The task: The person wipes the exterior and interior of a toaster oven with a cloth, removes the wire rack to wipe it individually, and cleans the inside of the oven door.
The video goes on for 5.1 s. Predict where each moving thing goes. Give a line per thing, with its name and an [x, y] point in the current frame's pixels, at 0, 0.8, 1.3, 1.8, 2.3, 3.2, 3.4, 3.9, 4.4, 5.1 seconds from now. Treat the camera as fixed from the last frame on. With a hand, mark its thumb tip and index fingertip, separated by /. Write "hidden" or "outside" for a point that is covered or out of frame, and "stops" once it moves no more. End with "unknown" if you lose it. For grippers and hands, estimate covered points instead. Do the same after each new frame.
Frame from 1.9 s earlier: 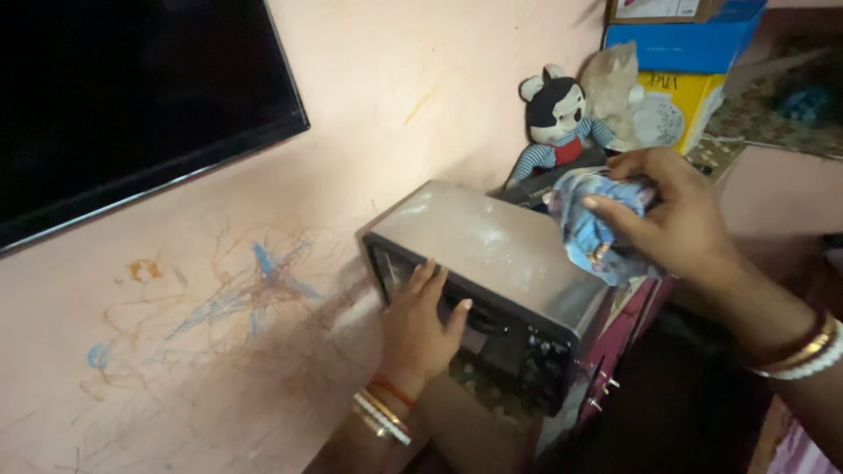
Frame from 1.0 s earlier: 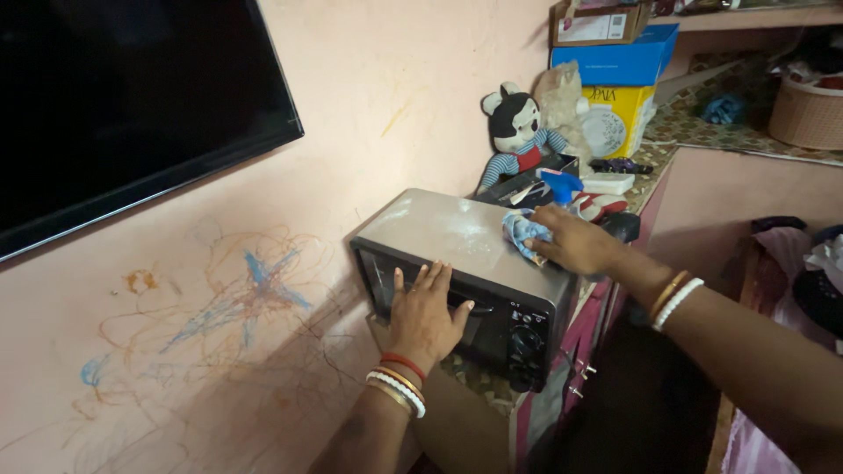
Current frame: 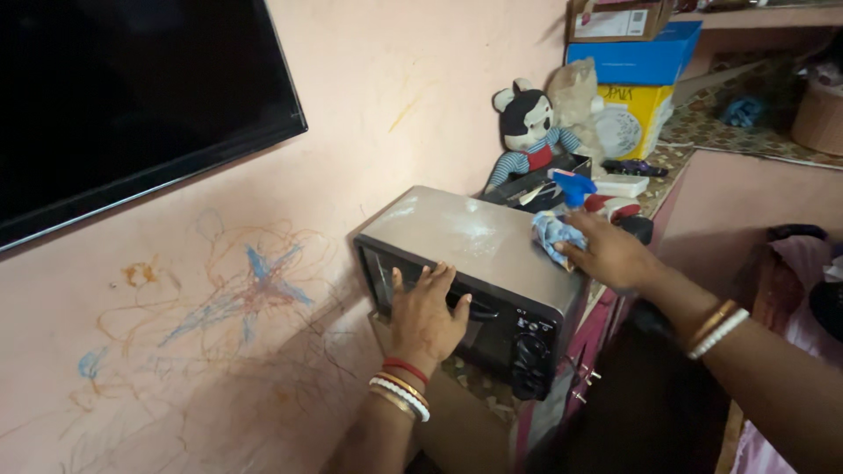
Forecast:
light blue patterned cloth: [557, 237] [533, 234] [520, 293] [500, 249] [496, 217] [576, 230] [562, 234] [510, 291] [524, 215] [497, 287]
left hand: [467, 296]/[449, 266] [463, 297]/[448, 267] [462, 301]/[448, 267] [454, 307]/[448, 270] [454, 306]/[449, 269] [450, 305]/[451, 267] [450, 304]/[451, 269] [450, 307]/[448, 268] [449, 314]/[443, 268] [446, 315]/[443, 269]
right hand: [561, 248]/[565, 217] [535, 240]/[533, 213] [532, 304]/[518, 284] [506, 260]/[498, 227] [499, 226]/[501, 205] [585, 228]/[589, 209] [561, 239]/[568, 225] [515, 300]/[507, 269] [524, 221]/[534, 206] [504, 301]/[497, 270]

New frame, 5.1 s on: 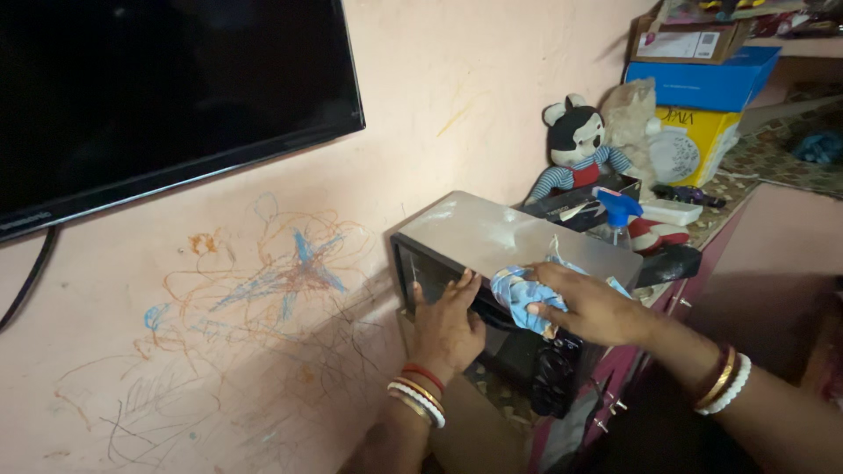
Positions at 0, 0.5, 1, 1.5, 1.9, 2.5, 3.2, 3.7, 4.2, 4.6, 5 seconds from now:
light blue patterned cloth: [527, 298] [584, 310] [518, 302] [504, 287] [598, 345] [594, 273] [496, 397] [466, 380] [447, 389] [425, 388] [434, 389]
left hand: [473, 319]/[474, 274] [474, 317]/[477, 273] [450, 288]/[456, 276] [472, 385]/[484, 370] [485, 422]/[492, 399] [479, 356]/[476, 343] [438, 348]/[434, 327] [460, 366]/[456, 342] [425, 354]/[440, 345] [373, 367]/[420, 340] [423, 375]/[423, 348]
right hand: [533, 312]/[529, 282] [589, 324]/[575, 286] [517, 330]/[500, 292] [483, 314]/[469, 284] [597, 383]/[570, 327] [597, 281]/[605, 250] [500, 353]/[492, 353] [493, 344]/[468, 347] [471, 386]/[472, 336] [465, 357]/[466, 343] [461, 336]/[463, 329]

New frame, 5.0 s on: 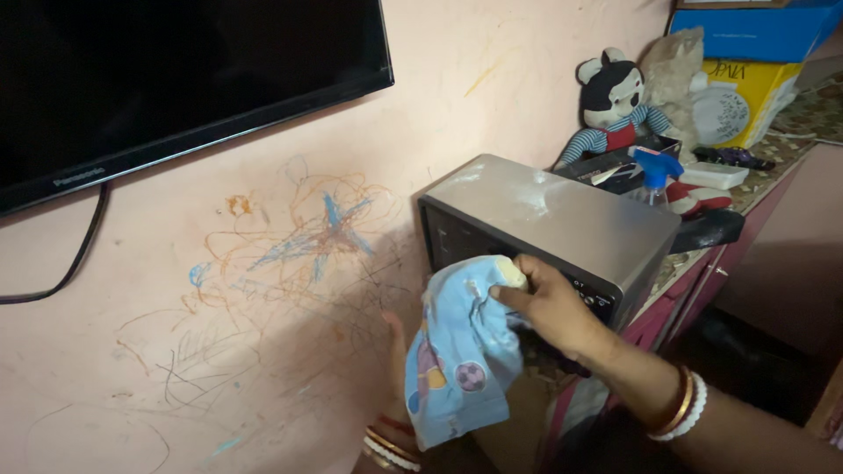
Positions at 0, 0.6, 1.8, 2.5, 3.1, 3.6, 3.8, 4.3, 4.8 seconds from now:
light blue patterned cloth: [464, 345] [465, 345] [461, 331] [460, 217] [486, 232] [451, 215] [434, 207] [430, 211] [524, 256]
left hand: [453, 331]/[452, 308] [447, 316]/[445, 306] [416, 294]/[457, 294] [453, 232]/[452, 185] [510, 272]/[518, 225] [470, 237]/[475, 204] [455, 222]/[453, 199] [452, 222]/[446, 204] [554, 277]/[543, 258]
right hand: [491, 295]/[492, 289] [509, 285]/[520, 288] [479, 273]/[493, 247] [598, 200]/[610, 173] [590, 208]/[603, 204] stops

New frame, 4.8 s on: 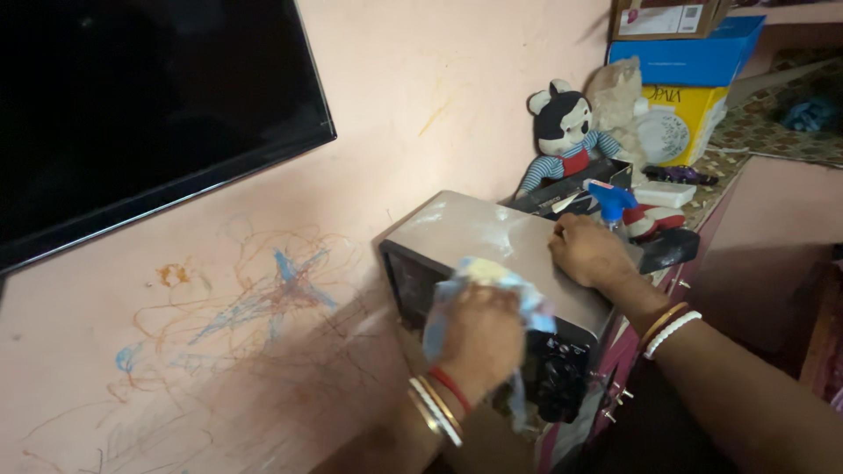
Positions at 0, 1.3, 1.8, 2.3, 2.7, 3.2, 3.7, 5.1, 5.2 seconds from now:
light blue patterned cloth: [487, 300] [472, 276] [456, 273] [531, 289] [542, 268] [514, 242] [478, 240] [487, 234] [503, 238]
left hand: [519, 322]/[507, 300] [499, 254]/[491, 235] [467, 250]/[457, 250] [575, 286]/[569, 252] [580, 249]/[582, 208] [547, 227]/[540, 204] [510, 221]/[498, 199] [460, 179]/[436, 130] [481, 178]/[460, 120]
right hand: [552, 237]/[561, 232] [563, 232]/[566, 229] [566, 229]/[567, 226] [596, 200]/[601, 197] [588, 199]/[592, 202] [578, 205]/[588, 205] [572, 210]/[583, 206] [487, 156]/[493, 138] [481, 161]/[484, 143]

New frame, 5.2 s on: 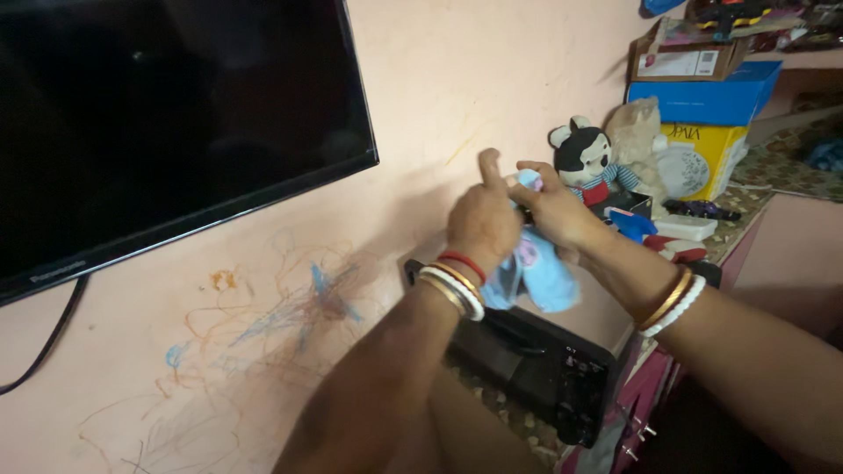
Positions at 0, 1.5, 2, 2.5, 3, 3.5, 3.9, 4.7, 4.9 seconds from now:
light blue patterned cloth: [529, 257] [480, 232] [451, 262] [468, 254] [526, 255] [552, 294] [549, 290] [460, 253] [473, 244]
left hand: [510, 201]/[491, 149] [477, 296]/[423, 256] [483, 299]/[408, 261] [474, 310]/[408, 249] [476, 304]/[404, 254] [453, 312]/[397, 262] [448, 301]/[396, 262] [458, 283]/[389, 248] [482, 280]/[431, 230]
right hand: [510, 185]/[511, 170] [458, 226]/[477, 216] [414, 262]/[409, 249] [440, 246]/[451, 233] [498, 252]/[504, 244] [524, 303]/[493, 284] [526, 305]/[488, 287] [428, 256]/[413, 248] [439, 244]/[431, 238]

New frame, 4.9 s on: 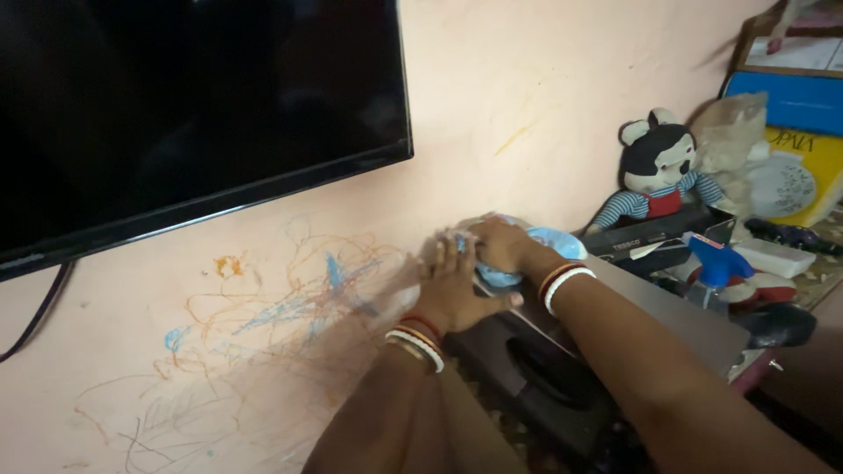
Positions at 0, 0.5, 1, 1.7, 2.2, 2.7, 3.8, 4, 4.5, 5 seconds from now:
light blue patterned cloth: [511, 254] [530, 242] [616, 288] [643, 351] [551, 307] [618, 353] [514, 281] [508, 274] [560, 265] [657, 343]
left hand: [516, 304]/[466, 236] [524, 330]/[473, 257] [514, 338]/[472, 259] [516, 337]/[474, 260] [510, 337]/[474, 264] [509, 342]/[468, 262] [480, 257]/[443, 233] [492, 276]/[463, 232] [501, 292]/[458, 252] [524, 286]/[508, 247]
right hand: [472, 249]/[464, 241] [506, 227]/[511, 213] [578, 273]/[589, 251] [599, 351]/[589, 308] [506, 309]/[502, 271] [572, 364]/[549, 322] [473, 287]/[461, 257] [466, 281]/[454, 255] [520, 261]/[522, 233] [609, 345]/[600, 316]

